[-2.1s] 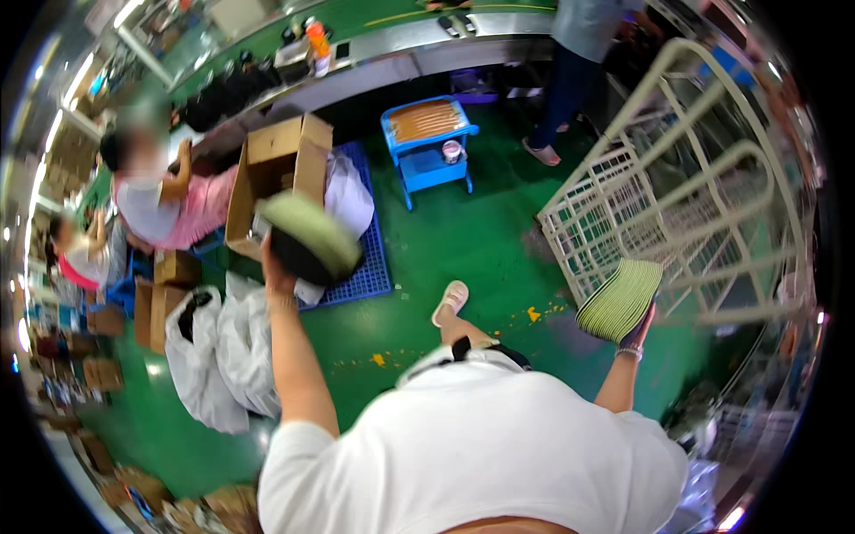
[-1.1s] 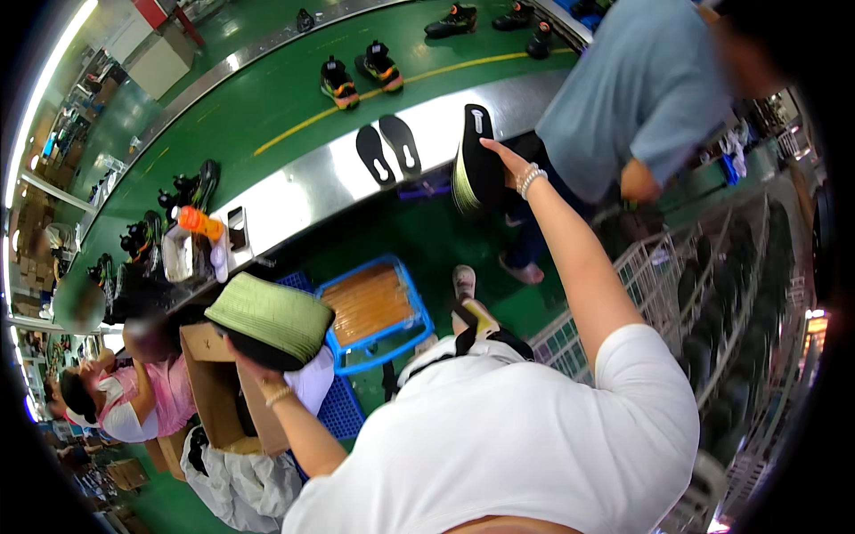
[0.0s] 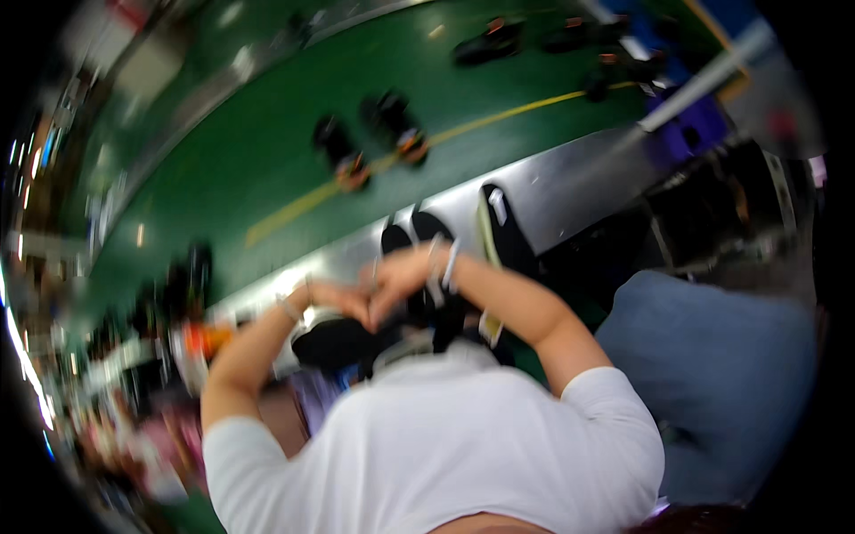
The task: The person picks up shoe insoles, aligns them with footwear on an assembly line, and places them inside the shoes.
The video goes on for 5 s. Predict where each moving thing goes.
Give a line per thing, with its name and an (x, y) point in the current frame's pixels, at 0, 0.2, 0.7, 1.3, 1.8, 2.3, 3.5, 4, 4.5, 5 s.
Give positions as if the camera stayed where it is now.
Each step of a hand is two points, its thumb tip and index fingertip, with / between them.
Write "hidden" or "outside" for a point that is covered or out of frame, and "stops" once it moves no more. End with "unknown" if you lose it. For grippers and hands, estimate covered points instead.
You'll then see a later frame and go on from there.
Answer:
stack of black and green insoles: (341, 343) (359, 341) (356, 375) (391, 344) (441, 246) (446, 242) (426, 246) (425, 249) (428, 306) (428, 306)
stack of black and green insoles: (505, 230) (505, 230) (505, 230) (505, 230) (505, 230) (505, 230) (505, 230) (505, 230) (527, 221) (540, 236)
left hand: (366, 334)/(382, 324) (375, 341)/(405, 325) (356, 344)/(355, 347) (358, 362)/(362, 335) (406, 252)/(412, 228) (410, 247)/(420, 228) (403, 264)/(410, 245) (396, 275)/(403, 255) (439, 304)/(451, 282) (533, 230)/(551, 213)
right hand: (381, 314)/(366, 298) (387, 340)/(367, 324) (386, 400)/(382, 363) (416, 380)/(413, 354) (466, 270)/(456, 269) (467, 260)/(458, 263) (454, 271)/(436, 259) (486, 290)/(488, 278) (554, 256)/(556, 247) (571, 254)/(555, 243)

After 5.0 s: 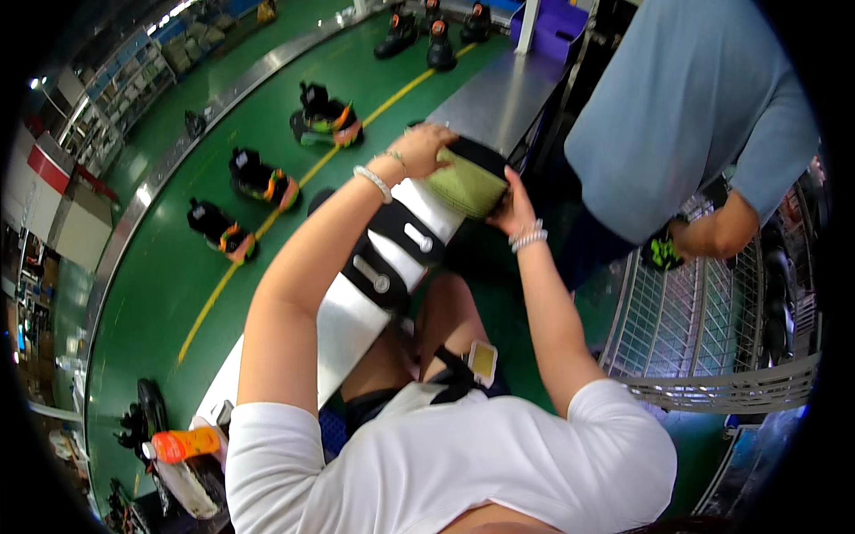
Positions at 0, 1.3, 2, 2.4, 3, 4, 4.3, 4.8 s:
stack of black and green insoles: (465, 175) (512, 313) (443, 188) (416, 192) (405, 192) (412, 189) (408, 196) (419, 205)
left hand: (448, 162)/(455, 134) (482, 315)/(514, 297) (440, 211)/(408, 206) (425, 249)/(401, 238) (443, 254)/(424, 239) (334, 234)/(338, 222) (352, 156)/(374, 167) (369, 158)/(392, 169)
right hand: (506, 169)/(487, 178) (582, 245)/(557, 235) (475, 174)/(462, 175) (436, 158)/(429, 166) (410, 175)/(404, 181) (443, 172)/(415, 184) (456, 183)/(437, 182) (463, 202)/(442, 203)

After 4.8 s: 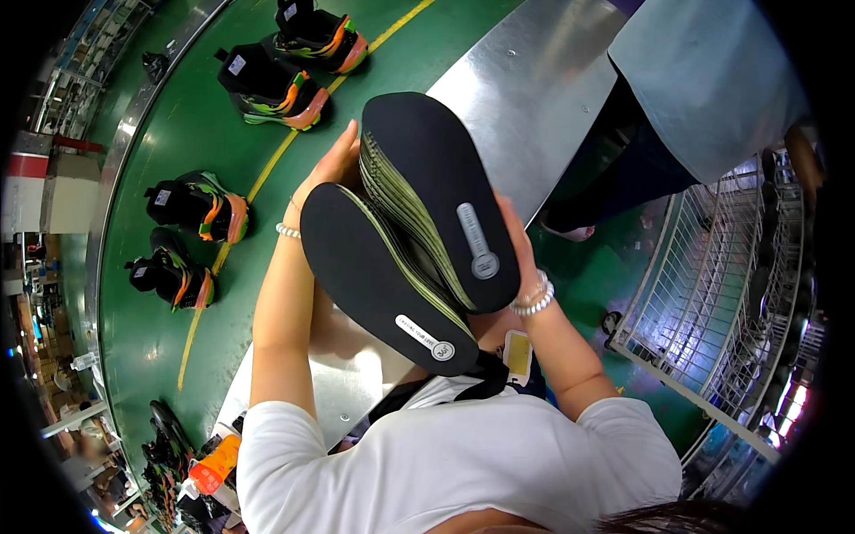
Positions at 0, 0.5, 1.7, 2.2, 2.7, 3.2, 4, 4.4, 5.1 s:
stack of black and green insoles: (387, 278) (387, 278) (387, 278) (387, 278) (424, 226) (474, 195) stops
stack of black and green insoles: (438, 200) (439, 192) (469, 159) (469, 158) (465, 165) (479, 115) (504, 94) stops
black sneaker with orange and green trim: (171, 272) (171, 272) (171, 272) (171, 272) (171, 272) (171, 272) (173, 253) (185, 252) (239, 219)
single black insole: hidden hidden hidden hidden hidden hidden hidden (451, 148) (215, 238)
left hand: (354, 122)/(393, 131) (371, 181)/(393, 152) (398, 167)/(417, 140) (323, 240)/(329, 206) (386, 243)/(398, 202) (359, 238)/(332, 213) (184, 215)/(171, 241) (200, 243)/(195, 246) (210, 210)/(188, 208)
right hand: (507, 204)/(472, 187) (542, 273)/(492, 228) (556, 223)/(522, 200) (466, 73)/(436, 77) (482, 92)/(433, 110) (498, 56)/(461, 63) (488, 200)/(479, 104) (499, 213)/(473, 119) (260, 224)/(255, 211)

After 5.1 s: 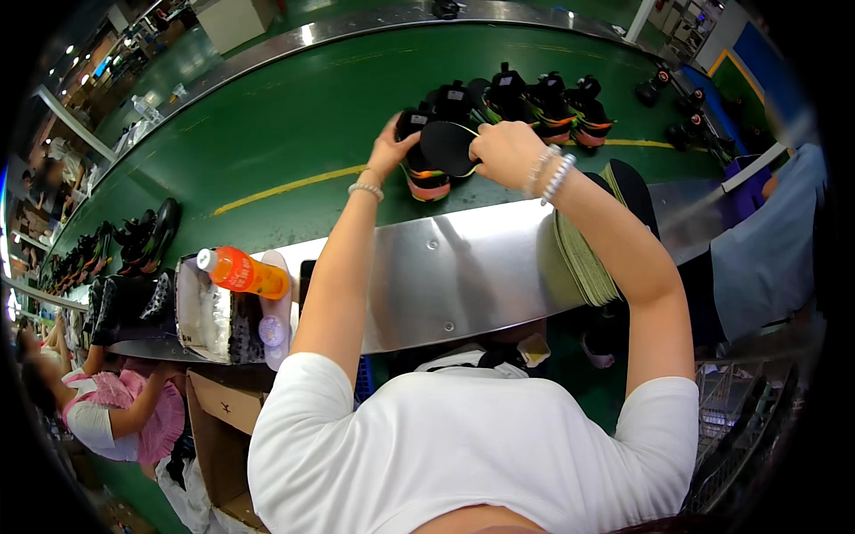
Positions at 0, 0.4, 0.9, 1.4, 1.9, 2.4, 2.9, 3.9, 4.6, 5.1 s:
black sneaker with orange and green trim: (421, 158) (424, 165) (404, 164) (387, 168) (401, 162) (382, 167) stops
black sneaker with orange and green trim: (454, 107) (454, 107) (454, 107) (454, 107) (454, 107) (449, 120) (460, 157) (446, 158) (442, 158) (441, 151)
single black insole: (449, 147) (422, 150) hidden hidden hidden hidden hidden hidden hidden hidden
single black insole: hidden hidden hidden hidden hidden hidden (646, 211) (447, 147) hidden hidden
left hand: (418, 133)/(399, 117) (414, 137)/(402, 143) (386, 154)/(385, 143) (381, 143)/(380, 133) (413, 170)/(410, 176) (458, 159)/(448, 156) (483, 149)/(470, 140) (438, 158)/(435, 163) (433, 161)/(428, 154) (462, 167)/(458, 168)
right hand: (487, 167)/(486, 159) (440, 166)/(443, 163) (397, 164)/(402, 162) (394, 177)/(396, 173) (423, 199)/(427, 182) (630, 185)/(646, 159) (641, 222)/(660, 181) (448, 156)/(456, 152) (431, 163)/(435, 152) (458, 198)/(471, 180)

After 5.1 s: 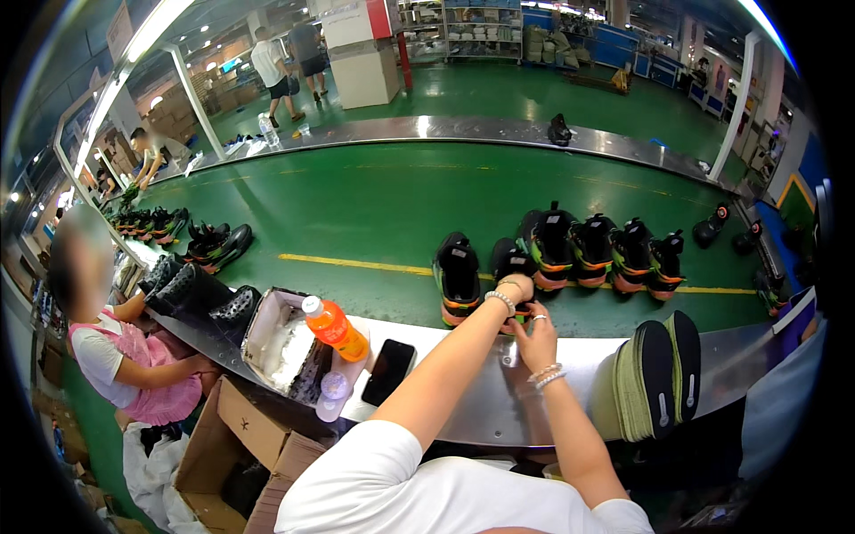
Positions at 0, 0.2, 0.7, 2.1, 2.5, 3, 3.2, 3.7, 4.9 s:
black sneaker with orange and green trim: (457, 278) (457, 278) (457, 278) (421, 271) (419, 267) (414, 268) (406, 263) (404, 262) (395, 269)
black sneaker with orange and green trim: (513, 278) (499, 279) (509, 278) (477, 287) (453, 276) stops
black sneaker with orange and green trim: (548, 247) (548, 247) (548, 247) (548, 247) (548, 247) (548, 247) (548, 247) (548, 247) (546, 283)
black sneaker with orange and green trim: (592, 251) (592, 251) (592, 251) (559, 240) (574, 246) (599, 276) stops
single black insole: hidden hidden hidden hidden hidden hidden hidden (657, 360) (562, 275)
left hand: (529, 293)/(526, 293) (518, 298)/(514, 296) (520, 301)/(515, 301) (480, 248)/(478, 257) (449, 269)/(453, 281) (421, 230)/(420, 244) (412, 225)/(412, 239) (414, 254)/(403, 259) (551, 271)/(546, 257)
right hand: (517, 321)/(532, 308) (510, 317)/(524, 307) (516, 314)/(529, 307) (534, 278)/(544, 240) (534, 273)/(549, 260) (584, 313)/(591, 282) (640, 342)/(657, 316) (651, 394)/(677, 344) (554, 290)/(559, 287)

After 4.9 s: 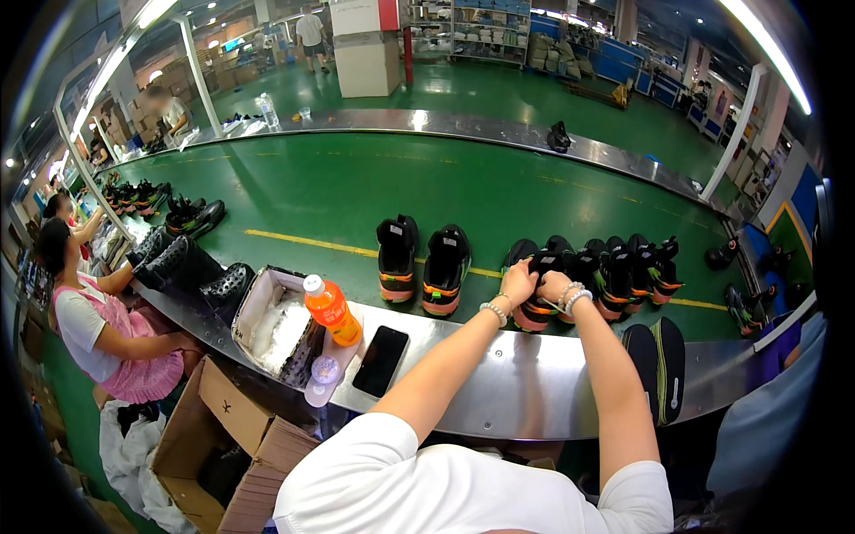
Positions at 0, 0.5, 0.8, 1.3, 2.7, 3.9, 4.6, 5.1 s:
black sneaker with orange and green trim: (529, 284) (525, 283) (526, 284) (517, 280) (496, 260) stops
black sneaker with orange and green trim: (560, 271) (560, 271) (560, 271) (560, 271) (562, 277) (543, 293) (532, 288) (532, 286)
single black insole: hidden hidden hidden hidden (678, 360) (579, 283) hidden hidden
left hand: (535, 272)/(532, 259) (522, 273)/(524, 267) (527, 263)/(522, 254) (526, 279)/(522, 281) (566, 306)/(556, 293) (551, 272)/(544, 269) (534, 276)/(533, 267) (529, 274)/(527, 266)
right hand: (536, 292)/(542, 289) (517, 273)/(522, 267) (525, 283)/(526, 283) (525, 320)/(529, 312) (668, 377)/(694, 344) (584, 271)/(578, 278) (535, 284)/(539, 282) (530, 284)/(533, 282)

